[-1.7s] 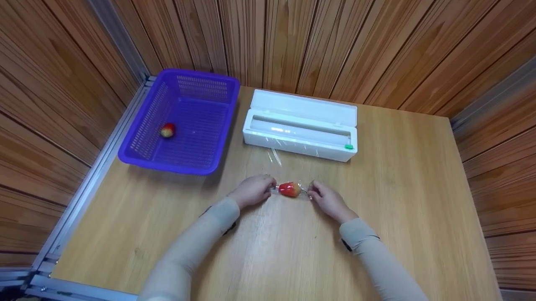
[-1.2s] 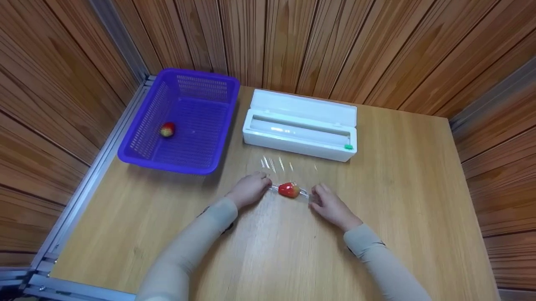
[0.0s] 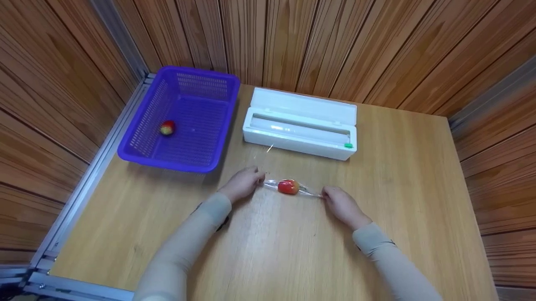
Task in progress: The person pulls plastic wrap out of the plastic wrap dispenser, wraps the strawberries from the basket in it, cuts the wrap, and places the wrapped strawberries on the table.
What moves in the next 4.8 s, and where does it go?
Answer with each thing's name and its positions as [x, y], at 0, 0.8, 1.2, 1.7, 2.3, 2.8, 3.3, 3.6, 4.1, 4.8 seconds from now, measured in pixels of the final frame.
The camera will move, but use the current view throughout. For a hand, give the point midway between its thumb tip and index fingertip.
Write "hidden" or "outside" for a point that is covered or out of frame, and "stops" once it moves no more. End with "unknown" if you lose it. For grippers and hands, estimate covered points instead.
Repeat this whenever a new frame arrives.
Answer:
left hand: [266, 182] [261, 177] [260, 179] [259, 178] [257, 174] [258, 174] [258, 176] [257, 171] [257, 167] [285, 176]
right hand: [326, 197] [323, 198] [325, 195] [327, 188] [326, 185] [326, 187] [326, 189] [326, 187] stops

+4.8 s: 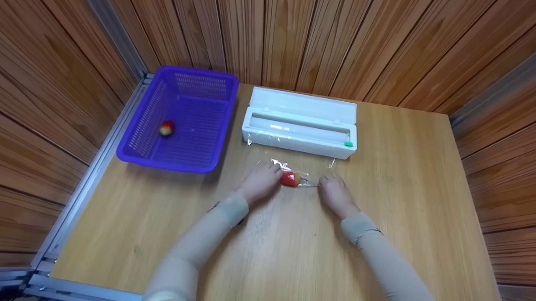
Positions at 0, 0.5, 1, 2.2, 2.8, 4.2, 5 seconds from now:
red strawberry: [291, 179] [294, 179] [295, 173] [297, 167] hidden [291, 163] [291, 163]
sheet of clear plastic wrap: [293, 169] [296, 169] [299, 165] [304, 160] [309, 160] [295, 154] [295, 154]
left hand: [285, 175] [297, 179] [297, 169] [300, 165] [303, 164] [340, 147] [353, 144]
right hand: [324, 184] [325, 185] [327, 183] [342, 169] [347, 143] stops

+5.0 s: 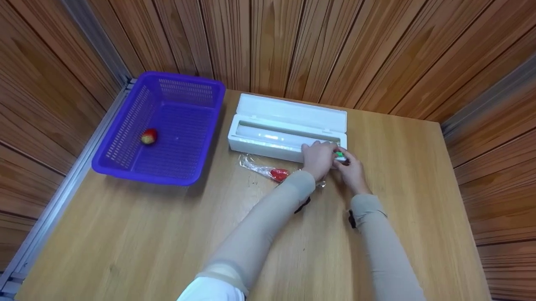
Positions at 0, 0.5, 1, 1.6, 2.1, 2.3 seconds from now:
left hand: [343, 154] [332, 153] [335, 153] [313, 148] [281, 145] [270, 142]

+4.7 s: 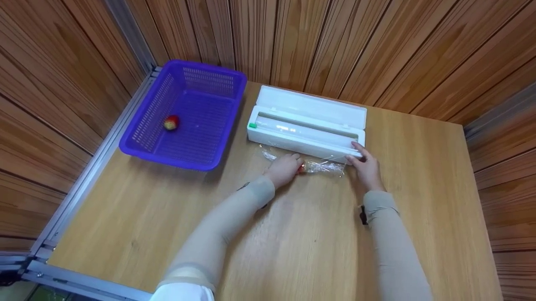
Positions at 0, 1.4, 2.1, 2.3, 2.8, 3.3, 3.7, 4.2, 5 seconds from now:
red strawberry: [300, 168] [302, 194] [301, 190] [298, 198] [297, 200] [301, 190] [299, 187] stops
sheet of clear plastic wrap: [306, 166] [302, 187] [302, 186] [300, 194] [297, 199] [301, 190] [299, 187] stops
left hand: [305, 167] [312, 188] [306, 183] [303, 191] [295, 198] [297, 187] [298, 184] stops
right hand: [354, 149] [315, 197] [313, 195] [311, 201] [313, 204] [315, 194] [309, 189] [305, 185] [306, 185]

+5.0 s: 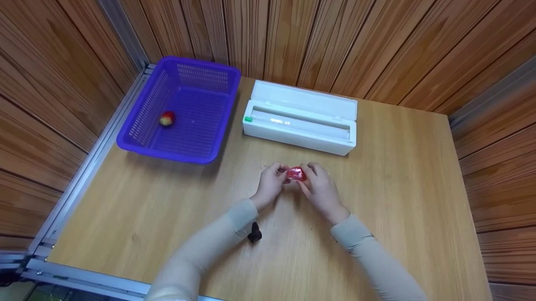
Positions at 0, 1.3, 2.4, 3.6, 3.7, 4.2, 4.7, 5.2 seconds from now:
red strawberry: [296, 174] [292, 175] [294, 183] [293, 186] [293, 187] [299, 189] [312, 188] [352, 185]
sheet of clear plastic wrap: [296, 174] [296, 172] [297, 180] [295, 182] [295, 183] [301, 186] [314, 184] [354, 182]
left hand: [293, 172] [295, 172] [297, 182] [296, 185] [297, 186] [301, 189] [315, 187] [350, 186]
right hand: [302, 174] [314, 170] [306, 179] [305, 186] [306, 187] [311, 189] [326, 185] [364, 181]

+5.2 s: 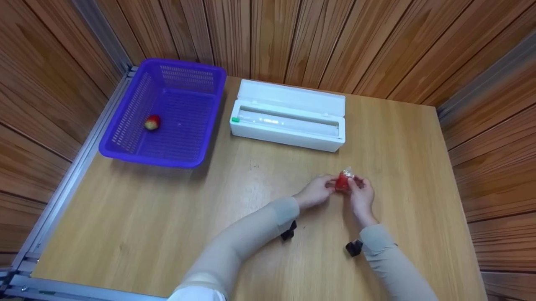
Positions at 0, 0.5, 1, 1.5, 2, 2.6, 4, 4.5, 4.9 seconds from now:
red strawberry: [343, 181] [361, 173] [361, 172] [362, 166] [361, 156] [358, 157] hidden [358, 156] [358, 156]
sheet of clear plastic wrap: [345, 178] [362, 170] [362, 170] [362, 164] [361, 155] [358, 156] hidden [359, 156] [359, 156]
left hand: [341, 182] [362, 170] [362, 167] [364, 164] [361, 155] [352, 157] [272, 146] [255, 122] [257, 122]
right hand: [355, 177] [374, 169] [372, 166] [370, 161] [368, 152] [371, 153] [343, 147] [337, 139] [328, 136]

